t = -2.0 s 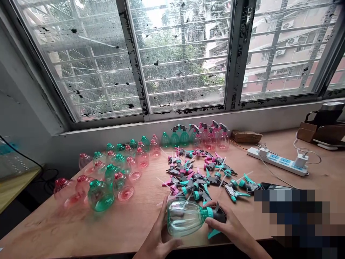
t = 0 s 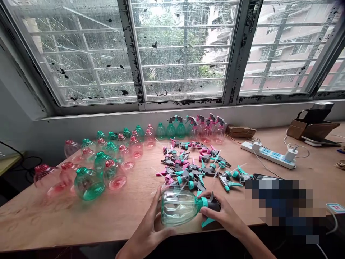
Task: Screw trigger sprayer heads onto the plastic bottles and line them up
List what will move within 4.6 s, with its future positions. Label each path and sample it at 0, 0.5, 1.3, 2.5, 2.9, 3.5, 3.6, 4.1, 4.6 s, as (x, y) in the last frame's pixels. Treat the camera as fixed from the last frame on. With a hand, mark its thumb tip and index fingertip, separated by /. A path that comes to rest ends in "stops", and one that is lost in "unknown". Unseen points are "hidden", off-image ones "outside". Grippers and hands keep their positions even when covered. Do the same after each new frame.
clear green plastic bottle: (178, 206) (179, 206) (178, 204) (178, 204) (179, 205) (180, 207) (180, 210) (183, 223) (179, 217)
teal and grey trigger sprayer head: (212, 205) (213, 205) (213, 206) (213, 205) (213, 205) (214, 206) (215, 208) (221, 214) (220, 219)
left hand: (173, 226)/(160, 185) (173, 224)/(161, 185) (170, 220)/(166, 186) (171, 220)/(161, 185) (173, 222)/(163, 184) (171, 225)/(162, 187) (170, 231)/(160, 187) (168, 250)/(160, 199) (155, 247)/(156, 193)
right hand: (200, 208)/(199, 201) (201, 207)/(199, 200) (200, 210)/(199, 200) (200, 208)/(199, 201) (200, 207)/(199, 201) (202, 209)/(200, 202) (201, 212)/(200, 204) (209, 219)/(206, 214) (204, 227)/(203, 223)

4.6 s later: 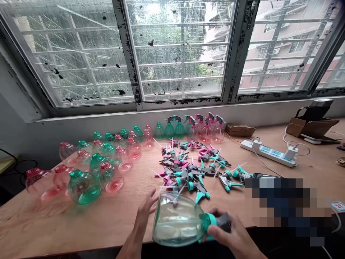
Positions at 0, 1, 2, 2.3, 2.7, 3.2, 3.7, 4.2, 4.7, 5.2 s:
clear green plastic bottle: (178, 221) (174, 124) (181, 135) stops
teal and grey trigger sprayer head: (221, 223) (194, 120) (182, 122) stops
clear green plastic bottle: (84, 188) (84, 188) (84, 188) (84, 188) (84, 188) (79, 193) (130, 203) (165, 186) (171, 192) (160, 184)
teal and grey trigger sprayer head: hidden hidden hidden hidden hidden hidden (178, 145) (256, 122) (201, 168) (201, 175)
left hand: (152, 257)/(154, 197) (148, 204)/(142, 183) (151, 206)/(149, 188) (145, 201)/(142, 186) (105, 175)/(98, 165) (89, 183)/(63, 176) (136, 200)/(130, 177) (176, 193)/(171, 166) (180, 199)/(181, 176) (177, 194)/(183, 180)
right hand: (205, 232)/(203, 227) (190, 123)/(194, 122) (182, 125)/(182, 121) (176, 131)/(174, 126) unknown

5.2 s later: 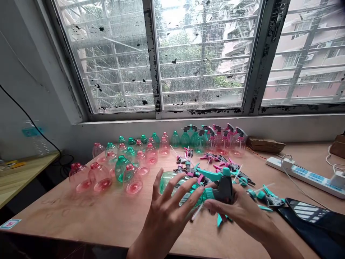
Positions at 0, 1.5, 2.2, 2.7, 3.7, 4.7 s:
clear green plastic bottle: (181, 190) (182, 189) (184, 189) (184, 192) (197, 222) (197, 224)
teal and grey trigger sprayer head: (224, 187) (259, 213) (260, 208) (265, 205) (244, 226) (244, 225)
left hand: (198, 203)/(205, 190) (182, 216)/(163, 163) (176, 212)/(154, 162) (179, 217)/(153, 163) (197, 254)/(175, 193) (193, 252)/(181, 194)
right hand: (202, 200)/(203, 196) (216, 210)/(219, 196) (218, 207)/(221, 194) (224, 205)/(225, 192) (223, 224)/(226, 232) (222, 223)/(227, 240)

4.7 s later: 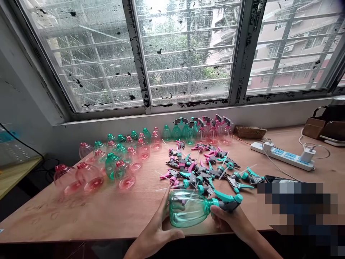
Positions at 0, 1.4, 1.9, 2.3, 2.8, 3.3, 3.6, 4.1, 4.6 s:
left hand: (183, 232)/(172, 184) (182, 227)/(169, 184) (182, 229)/(170, 185) (182, 227)/(170, 185) (182, 227)/(171, 186) (183, 229)/(168, 185) (184, 226)/(171, 185) stops
right hand: (209, 205)/(214, 218) (210, 203)/(210, 206) (210, 202)/(210, 205) (211, 202)/(208, 201) (210, 203)/(209, 204) (209, 204)/(210, 208) (209, 203)/(209, 207) (209, 202)/(212, 215) (210, 202)/(209, 206)

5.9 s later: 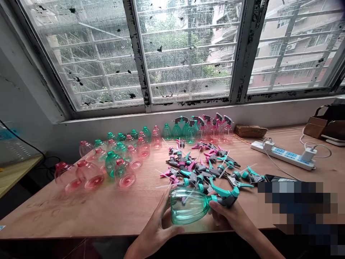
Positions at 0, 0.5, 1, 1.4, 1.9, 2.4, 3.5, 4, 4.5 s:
right hand: (209, 200)/(209, 207) (210, 200)/(207, 203) (210, 199)/(209, 208) (211, 199)/(207, 200) (210, 198)/(208, 201) (210, 198)/(207, 200) (211, 198)/(208, 200) (210, 199)/(208, 200) (209, 202)/(207, 204)

